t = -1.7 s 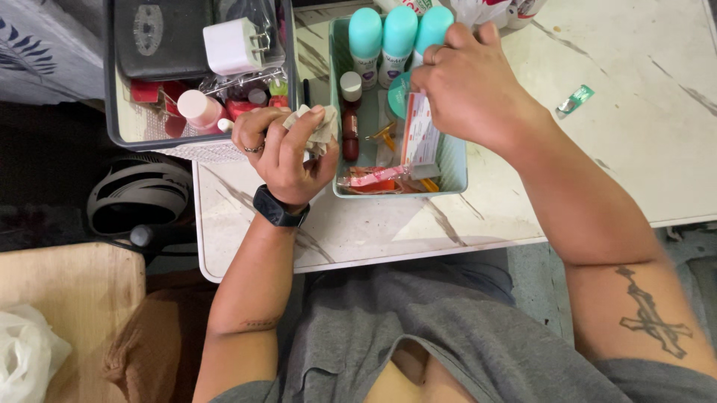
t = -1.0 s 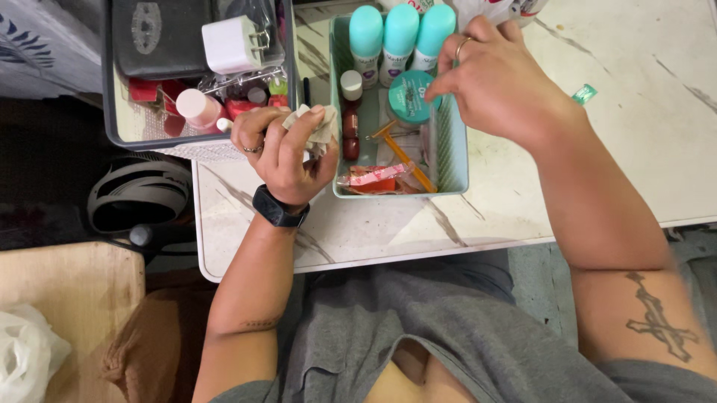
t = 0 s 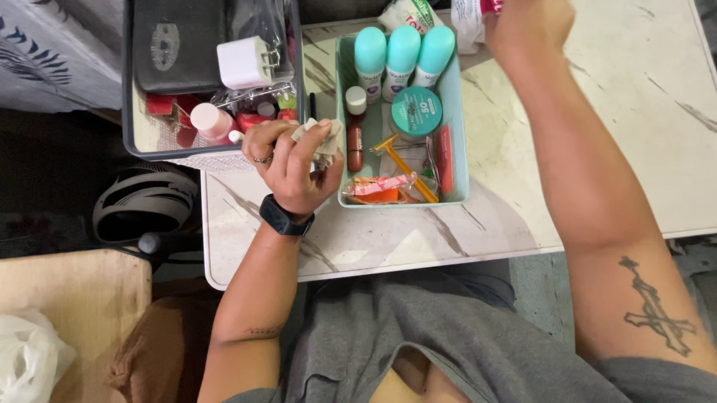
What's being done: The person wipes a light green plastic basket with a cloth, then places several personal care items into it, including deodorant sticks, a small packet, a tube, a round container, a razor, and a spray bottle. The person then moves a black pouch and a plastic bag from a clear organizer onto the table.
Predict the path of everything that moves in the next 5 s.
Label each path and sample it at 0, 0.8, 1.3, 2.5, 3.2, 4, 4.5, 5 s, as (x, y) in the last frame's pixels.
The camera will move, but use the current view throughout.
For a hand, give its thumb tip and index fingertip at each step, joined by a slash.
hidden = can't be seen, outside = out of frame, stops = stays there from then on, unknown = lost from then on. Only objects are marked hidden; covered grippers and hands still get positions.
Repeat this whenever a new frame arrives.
white soft pack with red label: (475, 20) (430, 59) (412, 160) (423, 171) stops
white and green cotton rolls pack: (409, 15) (409, 15) (409, 15) (412, 13) (463, 2) (421, 105) (413, 114) (413, 114)
white pet deodorizer spray bottle: (525, 20) (525, 20) (525, 20) (525, 20) (525, 20) (525, 20) (540, 3) outside
right hand: (488, 19)/(507, 2) (464, 87)/(485, 83) (433, 193)/(440, 178) (452, 38)/(444, 22) (483, 1)/(497, 5) (439, 109)/(437, 93) outside outside

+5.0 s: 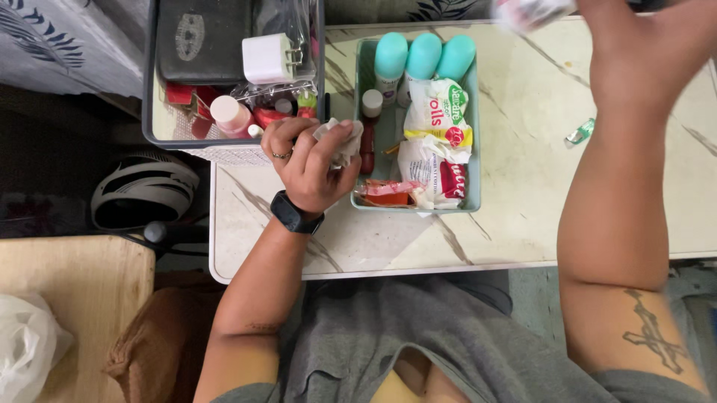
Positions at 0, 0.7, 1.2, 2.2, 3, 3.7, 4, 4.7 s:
light green plastic basket: (416, 129) (416, 129) (416, 129) (469, 118) (628, 101) (591, 81) stops
white pet deodorizer spray bottle: (536, 9) (398, 103) (394, 108) (642, 43) stops
crumpled off-white cloth: (343, 141) (344, 141) (344, 141) (346, 139) (300, 136) (250, 120) (250, 120) (273, 122)
dark pencil: (327, 107) (327, 107) (327, 107) (327, 107) (327, 107) (327, 107) (337, 133) (659, 41)
left hand: (352, 148)/(346, 124) (355, 147)/(346, 126) (355, 146)/(349, 125) (352, 144)/(350, 124) (311, 134)/(299, 124) (252, 121)/(224, 100) (251, 121)/(227, 100) (277, 130)/(256, 104)
right hand: outside (393, 130)/(415, 86) (389, 102)/(423, 95) (471, 197)/(495, 186) (640, 179)/(666, 171) (408, 167)/(387, 165) (338, 171)/(350, 161) (663, 97)/(666, 93)

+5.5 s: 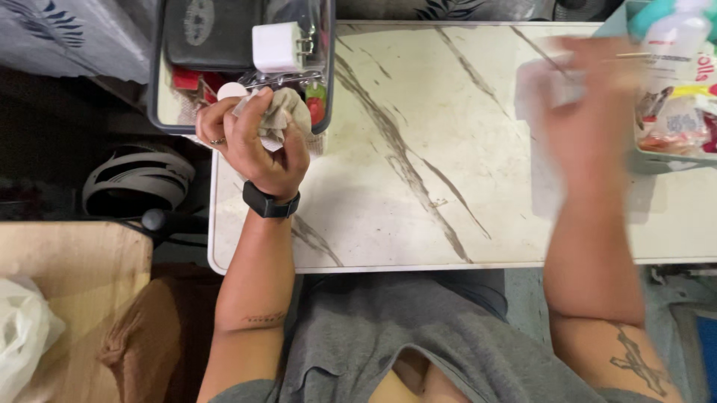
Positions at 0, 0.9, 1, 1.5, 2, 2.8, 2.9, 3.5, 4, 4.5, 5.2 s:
crumpled off-white cloth: (280, 114) (171, 109) (189, 107) (250, 93) (256, 90) (264, 85) (266, 84) (279, 95) stops
white organizer bin with gray rim: (242, 58) (290, 46) (309, 48) (367, 89) stops
flat black pouch with oval logo: (208, 31) (208, 31) (208, 31) (208, 31) (315, 58) (343, 12) outside (521, 86) (531, 98) (518, 100) (460, 80)
left hand: (287, 121)/(266, 96) (151, 109)/(132, 86) (169, 106)/(153, 85) (239, 88)/(230, 70) (249, 85)/(239, 66) (265, 87)/(254, 65) (268, 87)/(264, 71) (276, 91)/(289, 85) stops
right hand: (543, 88)/(558, 64) (366, 154)/(389, 127) (383, 164)/(407, 138) (422, 109)/(443, 103) (380, 36)/(405, 59) outside outside (565, 72)/(559, 90) (575, 87)/(574, 103) (552, 92)/(567, 112) (471, 118)/(450, 105)

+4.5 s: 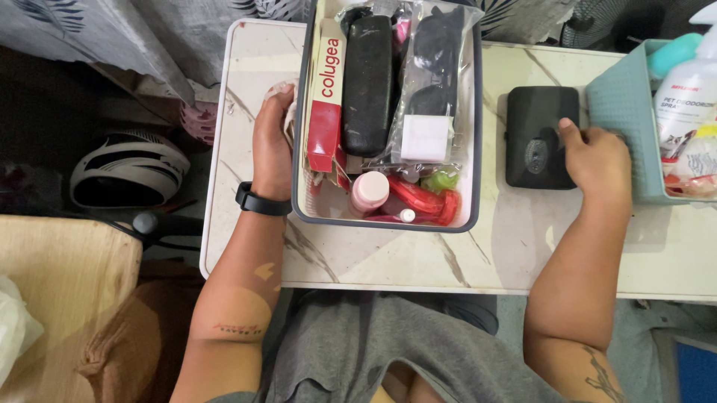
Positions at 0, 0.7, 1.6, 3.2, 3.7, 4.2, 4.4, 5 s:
crumpled off-white cloth: (286, 103) (288, 99) (246, 82) (251, 89) hidden hidden hidden hidden
flat black pouch with oval logo: (542, 137) (522, 144) (522, 144) (522, 144) (522, 144) (522, 144) (542, 124) (540, 128)
black glasses case: (367, 85) (367, 85) (367, 85) (540, 17) (498, 97) (483, 124) (499, 125) (569, 126)
left hand: (283, 94)/(302, 89) (284, 91)/(302, 90) (248, 81)/(256, 70) (257, 92)/(258, 76) (245, 81)/(262, 74) (240, 81)/(255, 74) (247, 81)/(259, 72) (248, 86)/(261, 76)
right hand: (565, 121)/(576, 142) (489, 146)/(465, 125) (385, 52)/(382, 24) (514, 44)/(563, 14) (479, 119)/(521, 134) (466, 136)/(513, 141) (478, 137)/(529, 139) (551, 138)/(598, 154)

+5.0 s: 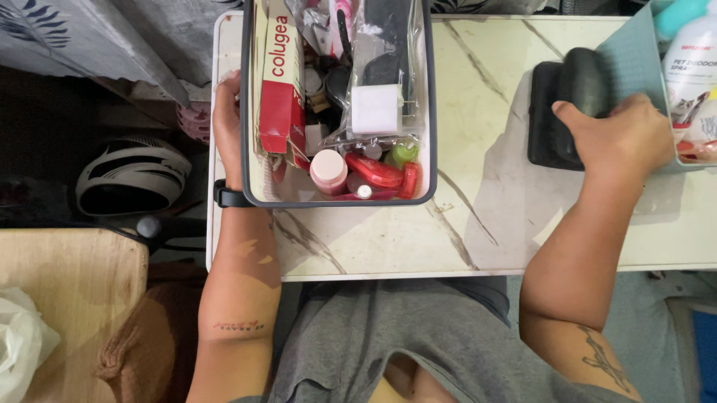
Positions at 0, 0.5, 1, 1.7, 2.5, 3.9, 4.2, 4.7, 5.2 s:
flat black pouch with oval logo: (551, 116) (551, 116) (543, 96) (557, 120) stops
sunglasses in clear plastic bag: (383, 45) (383, 45) (383, 45) (374, 32) (534, 9) (607, 94) (599, 98) (630, 106) (630, 106)
white USB charger: (375, 109) (375, 109) (375, 109) (375, 109) (375, 109) (375, 109) (375, 109) (373, 95) (368, 91)
left hand: (237, 81)/(249, 69) (245, 83)/(251, 68) (230, 73)/(246, 66) (221, 69)/(244, 61) (221, 72)/(247, 66) (232, 74)/(249, 65) (231, 75)/(248, 69) (225, 71)/(242, 63) (219, 63)/(242, 60)
right hand: (563, 114)/(615, 127) (494, 108)/(510, 100) (522, 100)/(544, 91) (398, 45)/(421, 40) outside (631, 82)/(643, 72) (619, 61)/(632, 51) (372, 125)/(366, 60) (359, 126)/(368, 65)

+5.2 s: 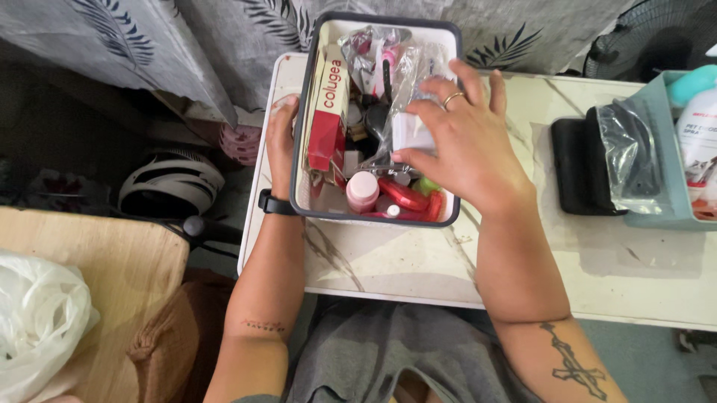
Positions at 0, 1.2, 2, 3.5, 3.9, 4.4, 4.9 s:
white USB charger: (412, 132) (458, 120) hidden hidden hidden hidden hidden
clear plastic wrapper: (408, 95) (408, 95) (408, 95) (541, 47) (502, 64) (477, 77) hidden
left hand: (288, 101)/(305, 100) (290, 105)/(305, 98) (302, 117)/(308, 107) stops
right hand: (399, 160)/(413, 112) (454, 132)/(458, 115) (481, 90)/(486, 69) (587, 71)/(590, 63) (534, 72)/(522, 66) (480, 69)/(477, 66) (491, 43)/(493, 28)

